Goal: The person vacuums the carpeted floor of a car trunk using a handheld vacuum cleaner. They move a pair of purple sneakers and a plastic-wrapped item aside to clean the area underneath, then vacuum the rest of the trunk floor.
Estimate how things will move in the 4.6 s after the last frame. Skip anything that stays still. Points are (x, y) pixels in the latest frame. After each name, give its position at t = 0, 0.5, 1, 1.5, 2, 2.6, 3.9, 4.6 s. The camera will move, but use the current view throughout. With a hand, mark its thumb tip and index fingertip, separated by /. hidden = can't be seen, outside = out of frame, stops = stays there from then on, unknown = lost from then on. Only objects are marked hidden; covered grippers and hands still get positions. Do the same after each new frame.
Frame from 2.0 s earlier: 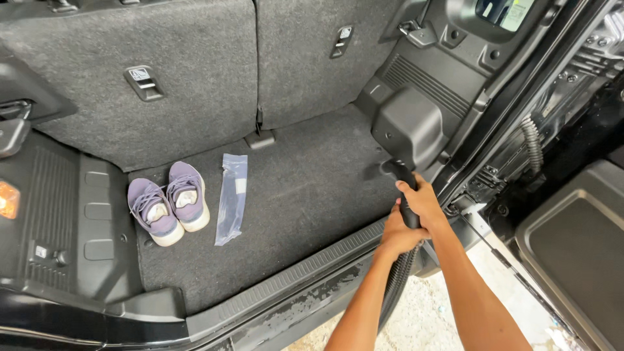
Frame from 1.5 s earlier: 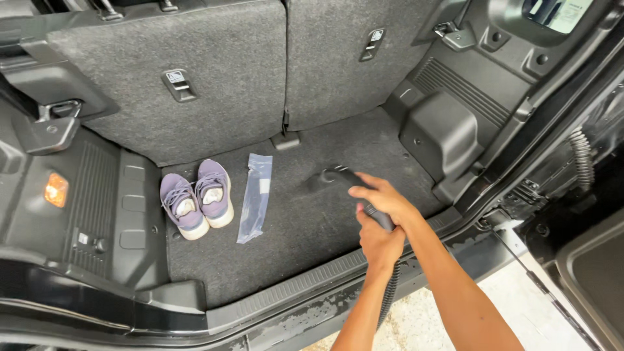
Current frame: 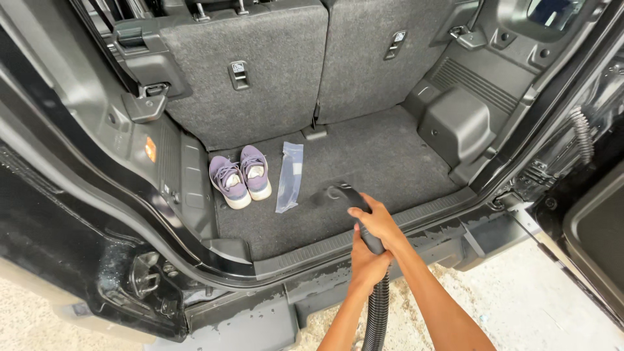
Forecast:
black vacuum handle with nozzle and hose: (357, 202) (330, 224) (340, 233) (344, 239) (368, 239) (352, 258) (492, 337) outside
left hand: (394, 248)/(360, 224) (376, 263)/(350, 245) (378, 289)/(371, 272) (391, 299)/(382, 279) (411, 297)/(400, 284) (437, 319)/(386, 285) outside outside
right hand: (352, 209)/(356, 194) (323, 214)/(324, 202) (334, 230)/(338, 214) (339, 237)/(344, 220) (361, 236)/(366, 221) (359, 268)/(350, 237) outside/(498, 305) outside/(494, 346)

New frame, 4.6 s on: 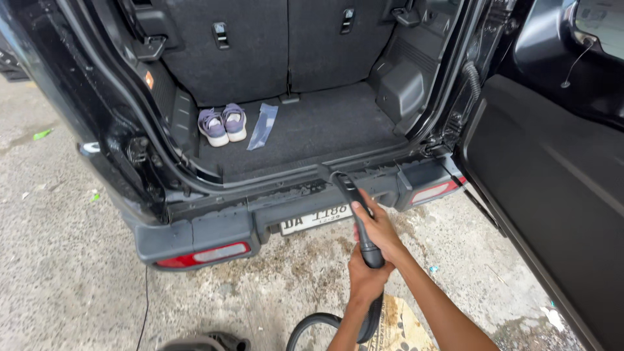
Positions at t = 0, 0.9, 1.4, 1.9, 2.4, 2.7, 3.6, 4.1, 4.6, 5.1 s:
black vacuum handle with nozzle and hose: (355, 199) (316, 184) (366, 175) (382, 176) (404, 162) (414, 152) (350, 114) (359, 104) (367, 96) (352, 86)
long plastic-wrapped item: (263, 127) (263, 127) (263, 127) (263, 127) (263, 127) (263, 127) (263, 127) (264, 129) (376, 130) (371, 121)
left hand: (391, 262)/(379, 251) (347, 238)/(342, 233) (382, 227)/(375, 222) (353, 222)/(354, 213) (372, 188)/(374, 183) (390, 193)/(393, 188) (303, 147)/(292, 147) (265, 149)/(256, 146) (378, 153)/(367, 145) (264, 127)/(254, 113)
right hand: (354, 205)/(359, 187) (312, 188)/(318, 175) (365, 177)/(372, 171) (388, 180)/(382, 181) (413, 163)/(414, 168) (416, 149)/(425, 153) (352, 123)/(352, 133) unknown

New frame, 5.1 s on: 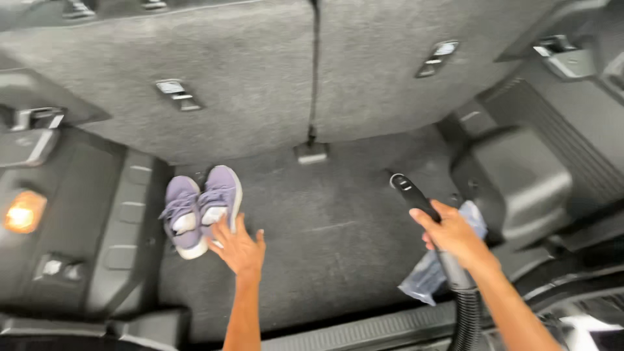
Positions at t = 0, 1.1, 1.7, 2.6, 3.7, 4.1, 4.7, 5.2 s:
black vacuum handle with nozzle and hose: (422, 207) (505, 203) (438, 171) (293, 249) (280, 284) (258, 314) (210, 319) (178, 346)
pair of purple sneakers: (203, 211) (328, 207) (415, 214) (419, 223) stops
left hand: (260, 234)/(241, 216) (346, 250)/(340, 228) (420, 257)/(423, 228) (359, 299)/(334, 283) (341, 332)/(308, 307) outside/(289, 342) outside outside
right hand: (415, 212)/(427, 208) (501, 210)/(500, 223) (430, 176)/(442, 175) (285, 258)/(296, 264) (268, 293)/(278, 272) (244, 331)/(247, 311) (204, 323)/(214, 307) outside/(178, 332)

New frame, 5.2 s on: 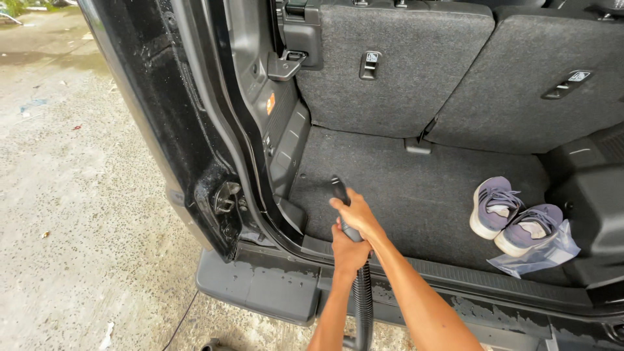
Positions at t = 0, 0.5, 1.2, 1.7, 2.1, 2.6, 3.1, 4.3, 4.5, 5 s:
black vacuum handle with nozzle and hose: (342, 198) (334, 206) (352, 230) (399, 246) (390, 255) (458, 270) (455, 269) (498, 311) (518, 313) (456, 240)
left hand: (368, 240)/(350, 227) (372, 249)/(343, 229) (400, 275)/(358, 250) (444, 303)/(410, 276) (439, 311)/(397, 281) (512, 339)/(474, 310) (508, 337)/(467, 301) outside/(533, 321) outside/(568, 333) (508, 298)/(469, 264)
right hand: (331, 201)/(334, 198) (327, 209)/(327, 207) (347, 236)/(348, 243) (393, 256)/(392, 243) (384, 261)/(378, 257) (451, 278)/(459, 261) (448, 275)/(439, 264) (507, 338)/(479, 297) (539, 342)/(511, 302) (450, 244)/(450, 230)

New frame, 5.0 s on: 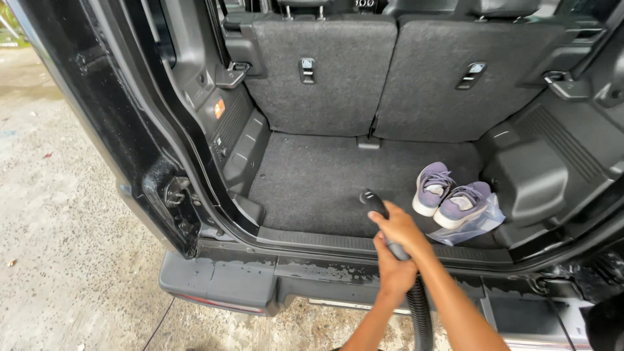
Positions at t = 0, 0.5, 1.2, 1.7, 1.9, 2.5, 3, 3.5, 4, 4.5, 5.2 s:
black vacuum handle with nozzle and hose: (378, 210) (311, 164) (311, 148) (308, 143) (319, 137) (314, 125) (283, 122) (288, 119) (352, 123) (299, 129) (311, 142)
left hand: (419, 252)/(391, 230) (335, 203)/(316, 184) (319, 189)/(311, 171) (326, 171)/(312, 162) (330, 169)/(319, 157) (330, 155)/(316, 144) (300, 147)/(287, 138) (308, 141)/(296, 136) (360, 154)/(351, 142) (321, 148)/(306, 146) (328, 169)/(314, 161)
right hand: (372, 213)/(377, 204) (304, 167)/(313, 167) (306, 152)/(313, 154) (303, 148)/(306, 147) (316, 144)/(323, 144) (311, 130)/(323, 135) (281, 127)/(290, 129) (286, 123)/(296, 129) (347, 126)/(355, 133) (295, 134)/(299, 136) (308, 148)/(316, 152)

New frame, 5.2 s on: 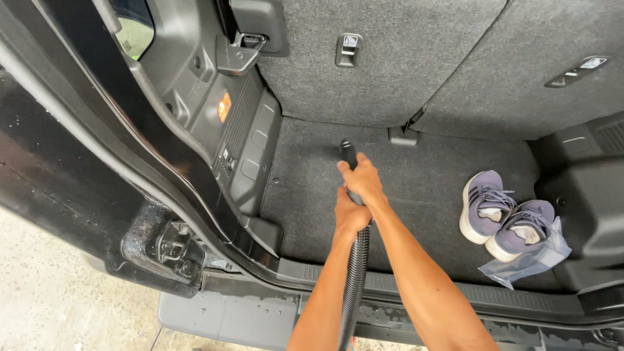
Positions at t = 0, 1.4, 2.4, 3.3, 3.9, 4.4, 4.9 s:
black vacuum handle with nozzle and hose: (350, 159) (324, 172) (301, 146) (350, 164) (350, 186) (386, 195) (356, 183)
left hand: (381, 210)/(356, 189) (377, 211)/(336, 199) (351, 156)/(319, 159) (409, 192)/(373, 190) (416, 223)/(377, 212) (461, 229)/(412, 220) (419, 219)/(375, 206)
right hand: (342, 163)/(351, 165) (323, 178)/(323, 178) (295, 154)/(298, 141) (344, 164)/(349, 168) (350, 188)/(355, 182) (388, 201)/(385, 194) (348, 185)/(350, 177)

